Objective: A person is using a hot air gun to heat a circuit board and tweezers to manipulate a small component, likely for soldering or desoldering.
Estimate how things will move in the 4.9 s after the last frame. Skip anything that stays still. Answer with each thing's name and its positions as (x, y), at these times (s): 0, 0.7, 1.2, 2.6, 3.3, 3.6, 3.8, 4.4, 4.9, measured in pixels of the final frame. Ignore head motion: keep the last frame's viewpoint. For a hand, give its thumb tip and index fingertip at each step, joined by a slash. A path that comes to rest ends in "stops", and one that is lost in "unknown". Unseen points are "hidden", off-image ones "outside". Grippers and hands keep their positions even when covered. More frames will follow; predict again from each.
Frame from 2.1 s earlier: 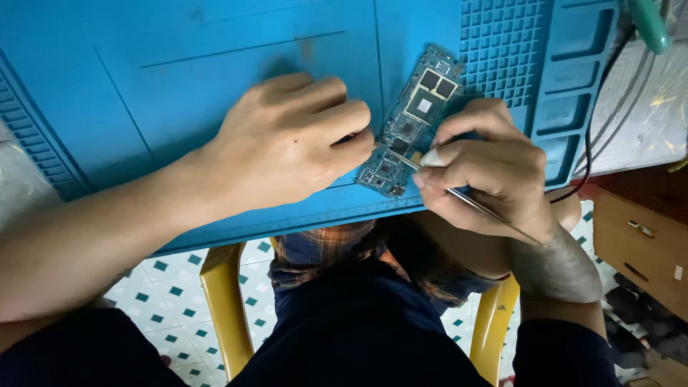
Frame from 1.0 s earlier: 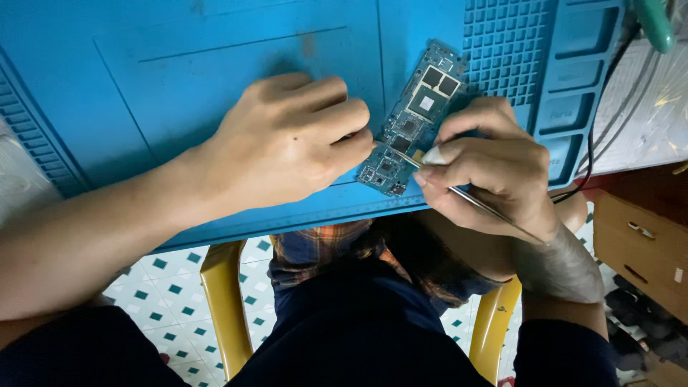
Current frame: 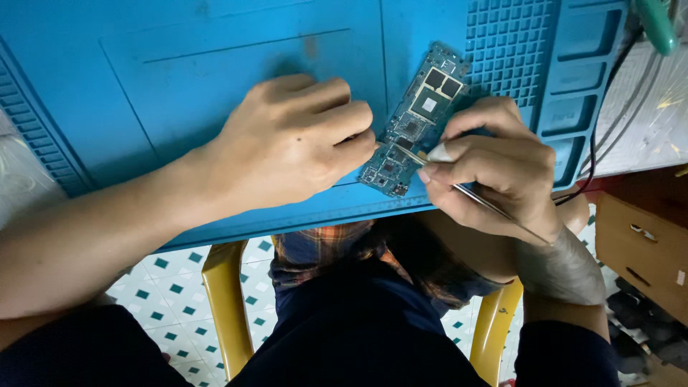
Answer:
right hand: (421, 171)/(438, 182) (421, 174)/(435, 181) (419, 173)/(436, 186) (426, 182)/(431, 182) (423, 184)/(435, 190) stops

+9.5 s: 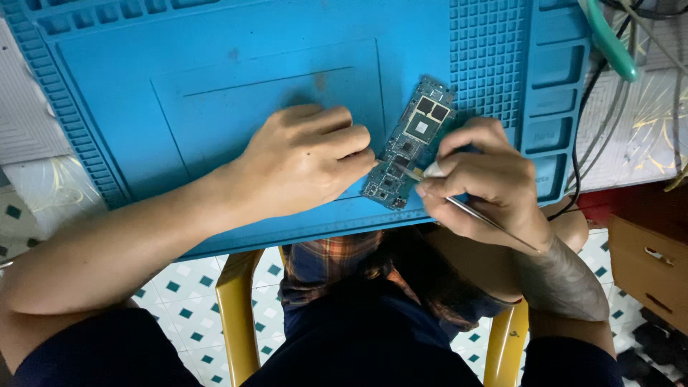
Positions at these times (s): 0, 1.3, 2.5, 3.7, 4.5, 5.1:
metal tweezers: (461, 205) (461, 204) (461, 206) (478, 185) (457, 181) (460, 181)
left hand: (359, 135)/(345, 163) (361, 135)/(345, 163) (362, 136)/(346, 162) (381, 154)/(344, 162) (365, 227)/(396, 154) (394, 191)/(374, 150)
right hand: (418, 193)/(430, 198) (418, 189)/(432, 194) (415, 191)/(429, 196) (438, 173)/(428, 153) (417, 162)/(420, 148) (418, 164)/(418, 149)

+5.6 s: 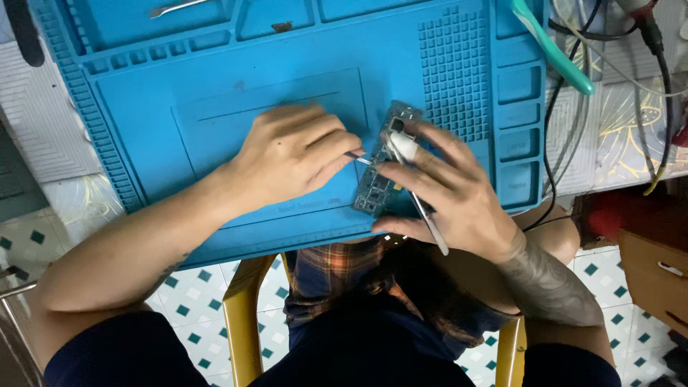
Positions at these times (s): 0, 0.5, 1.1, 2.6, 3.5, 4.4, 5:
green phone circuit board: (386, 159) (383, 142) (367, 166) (371, 182) (365, 174) (372, 175) (368, 169)
metal tweezers: (417, 199) (425, 191) (435, 190) (487, 185) (458, 190) (471, 201) (474, 194)
thin black-handled pick tool: (346, 153) (338, 159) (339, 160) (320, 146) (320, 150) (321, 151) (333, 160)
left hand: (361, 146)/(353, 147) (373, 164)/(346, 152) (371, 157)/(328, 157) (352, 260)/(383, 172) (356, 240)/(369, 169) (375, 211)/(384, 144) (370, 196)/(373, 140)
right hand: (372, 230)/(381, 167) (380, 199)/(391, 157) (414, 173)/(397, 160) (467, 157)/(461, 148) (430, 179)/(416, 146) (424, 169)/(437, 170) (438, 169)/(450, 162)

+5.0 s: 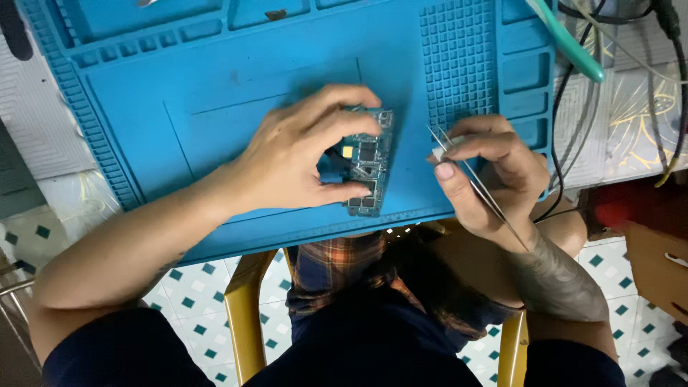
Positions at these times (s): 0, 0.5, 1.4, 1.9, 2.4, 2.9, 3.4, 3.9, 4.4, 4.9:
metal tweezers: (478, 188) (469, 194) (461, 194) stops
thin black-handled pick tool: (331, 154) (318, 131) (325, 145) stops
left hand: (370, 190)/(372, 132) (364, 156)/(365, 127) (358, 143)/(358, 149) stops
right hand: (441, 162)/(453, 155) (421, 170)/(429, 162) (408, 176)/(422, 181) (405, 177)/(423, 188) (408, 173)/(424, 183) (405, 174)/(421, 187) (406, 175)/(419, 184) (403, 178)/(419, 191) (406, 172)/(420, 185) (404, 177)/(418, 190)

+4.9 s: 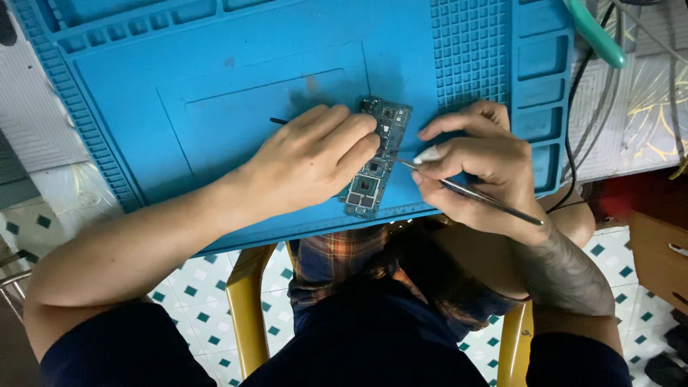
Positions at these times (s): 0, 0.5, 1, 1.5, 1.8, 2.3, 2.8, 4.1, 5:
right hand: (412, 171)/(426, 184) (407, 177)/(416, 171) (407, 172)/(420, 174) (408, 172)/(420, 176) (409, 175)/(418, 181) (409, 174)/(420, 180) (409, 173)/(421, 180) (408, 170)/(424, 181) (416, 167)/(428, 168)

